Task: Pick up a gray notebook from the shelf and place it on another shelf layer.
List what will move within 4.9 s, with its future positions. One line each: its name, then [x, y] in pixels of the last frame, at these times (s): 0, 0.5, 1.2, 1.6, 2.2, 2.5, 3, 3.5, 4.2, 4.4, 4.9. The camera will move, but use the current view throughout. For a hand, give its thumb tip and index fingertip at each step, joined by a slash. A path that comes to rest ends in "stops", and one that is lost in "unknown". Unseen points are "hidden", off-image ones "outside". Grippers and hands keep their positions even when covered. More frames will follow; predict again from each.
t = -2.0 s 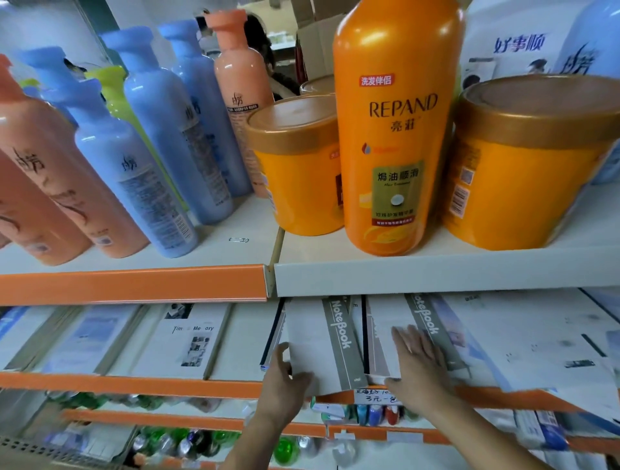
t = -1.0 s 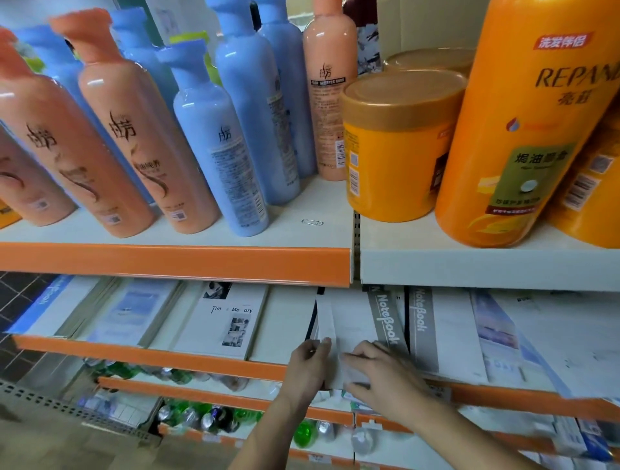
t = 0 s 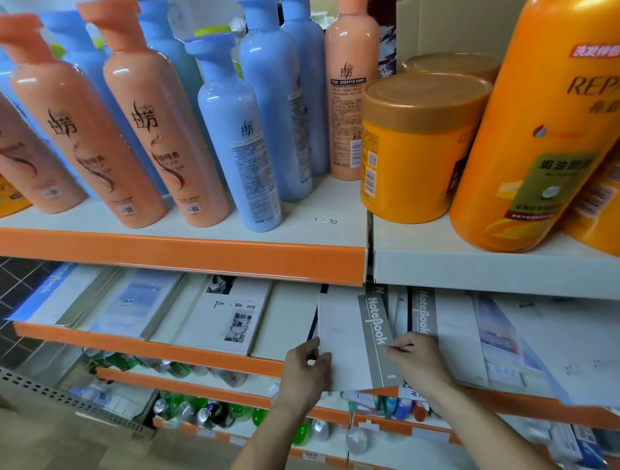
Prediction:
gray and white notebook: [356, 341] [292, 338] [190, 319] [154, 311] [116, 294] [121, 296] [118, 297] [115, 296] [90, 289] [81, 288] [75, 291]
left hand: [323, 354]/[330, 348] [244, 355]/[253, 341] [64, 355]/[76, 339] [34, 345]/[46, 330] outside/[5, 296] [3, 303]/[16, 297] [18, 307]/[30, 295] [15, 304]/[28, 294] [8, 296]/[24, 279] [24, 301]/[41, 283] [99, 336]/[115, 303]
right hand: [383, 348]/[389, 345] [308, 338]/[306, 326] [165, 326]/[161, 319] [129, 308]/[122, 303] [69, 292]/[76, 287] [78, 292]/[83, 287] [80, 294]/[95, 290] [72, 293]/[94, 286] [63, 301]/[90, 280] [65, 304]/[91, 277] [138, 336]/[164, 301]

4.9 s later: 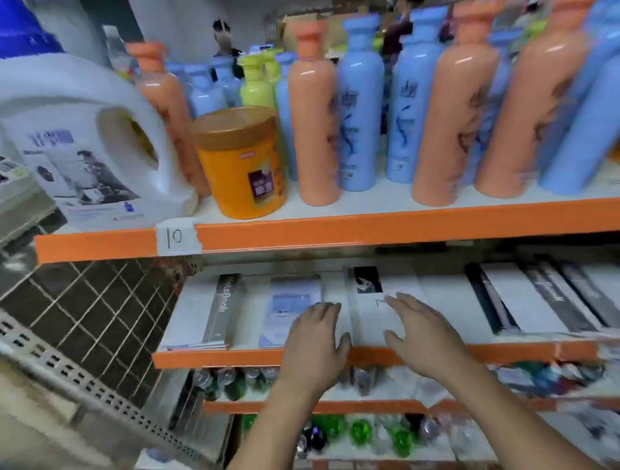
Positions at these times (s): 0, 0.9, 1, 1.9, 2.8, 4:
gray and white notebook: [538, 298] [538, 298] [538, 298] [538, 298] [605, 309] [583, 294]
left hand: [347, 331]/[338, 300] [485, 311]/[474, 283] [501, 309]/[488, 283] [583, 313]/[546, 286] [619, 314]/[577, 295] [539, 305]/[510, 292]
right hand: [386, 326]/[388, 290] [520, 316]/[523, 285] [534, 313]/[537, 285] outside/[605, 291] outside outside

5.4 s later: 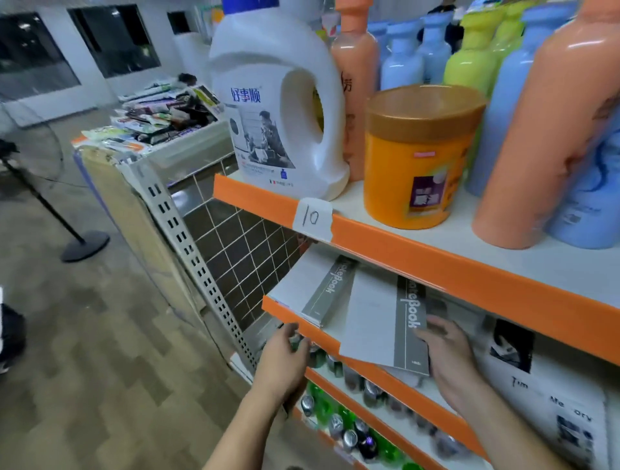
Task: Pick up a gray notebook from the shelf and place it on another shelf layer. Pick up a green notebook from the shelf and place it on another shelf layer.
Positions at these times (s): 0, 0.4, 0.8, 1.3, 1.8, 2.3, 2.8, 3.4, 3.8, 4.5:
gray and white notebook: [386, 320] [328, 285] [319, 288] [312, 283] stops
left hand: [309, 334]/[300, 320] [272, 280]/[268, 268] [282, 290]/[285, 277] [282, 290]/[288, 277] [279, 290]/[290, 279] [287, 277]/[291, 261] [376, 317]/[380, 291] [614, 459]/[606, 407] outside outside
right hand: [413, 329]/[418, 317] [355, 300]/[356, 291] [339, 302]/[347, 296] [323, 292]/[327, 280] [322, 307]/[319, 282] [345, 294]/[362, 281] [431, 336]/[448, 313] outside outside outside

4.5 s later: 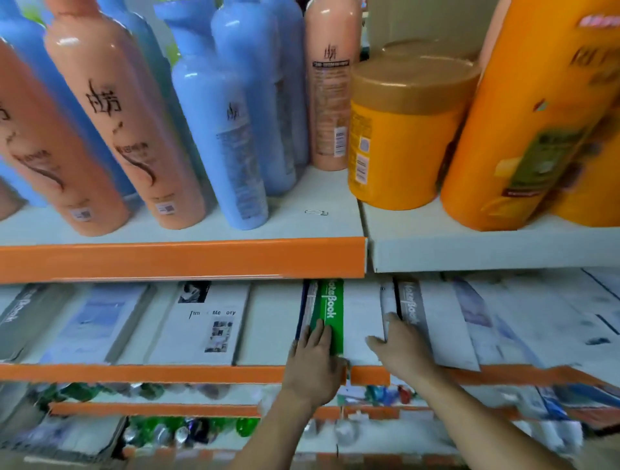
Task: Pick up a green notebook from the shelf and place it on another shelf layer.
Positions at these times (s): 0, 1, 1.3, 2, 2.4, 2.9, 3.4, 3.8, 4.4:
green and white notebook: [350, 316] [364, 319] [367, 318] [370, 325] [342, 328] [215, 339] [67, 362] [28, 333] outside
left hand: [344, 354]/[326, 321] [361, 359]/[341, 325] [345, 344]/[328, 314] [341, 355]/[343, 334] [305, 347]/[311, 337] [166, 366]/[176, 341] [16, 395]/[33, 365] outside outside
right hand: [368, 333]/[386, 326] [384, 346]/[395, 325] [390, 343]/[394, 328] [384, 339]/[392, 339] [365, 331]/[358, 314] [246, 335]/[241, 311] [106, 358]/[91, 341] [74, 329]/[68, 316] [33, 315]/[39, 302]

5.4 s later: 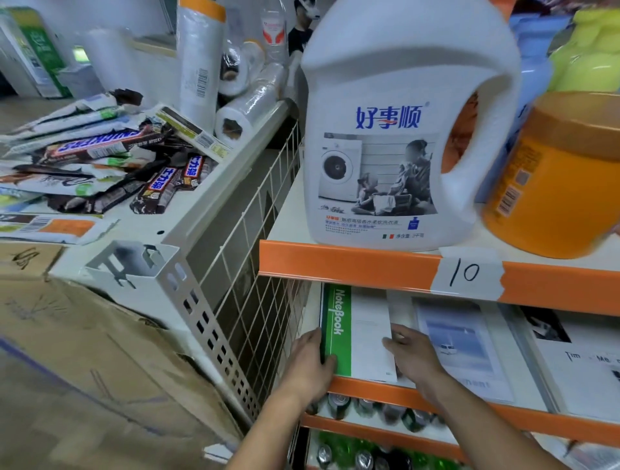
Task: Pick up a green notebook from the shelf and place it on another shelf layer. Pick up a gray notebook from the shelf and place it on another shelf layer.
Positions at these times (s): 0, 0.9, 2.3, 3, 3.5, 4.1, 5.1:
left hand: [334, 354]/[325, 327] [334, 360]/[336, 336] outside outside outside outside outside
right hand: [386, 341]/[379, 328] [386, 341]/[372, 332] outside outside outside outside outside

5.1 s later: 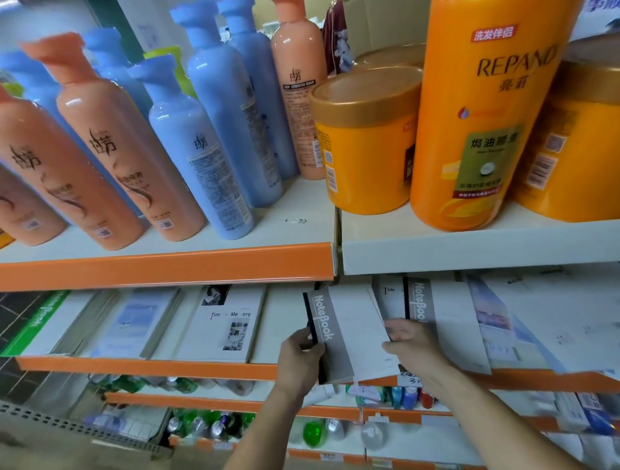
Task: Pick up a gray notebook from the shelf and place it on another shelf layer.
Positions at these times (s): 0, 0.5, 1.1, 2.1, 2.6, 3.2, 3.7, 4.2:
gray and white notebook with black spine: [353, 332] [256, 338] [110, 358] [15, 319] [7, 321] [11, 322] [11, 323] outside
left hand: [318, 346]/[323, 333] [219, 353]/[222, 330] [69, 383]/[79, 355] [5, 316]/[13, 308] [6, 319]/[19, 311] [12, 326]/[25, 315] [15, 327]/[27, 315] [12, 323]/[24, 308]
right hand: [386, 349]/[379, 326] [287, 336]/[285, 328] [149, 363]/[146, 350] [54, 316]/[39, 311] [47, 320]/[31, 314] [46, 326]/[47, 318] [52, 330]/[49, 321] [38, 327]/[45, 313]

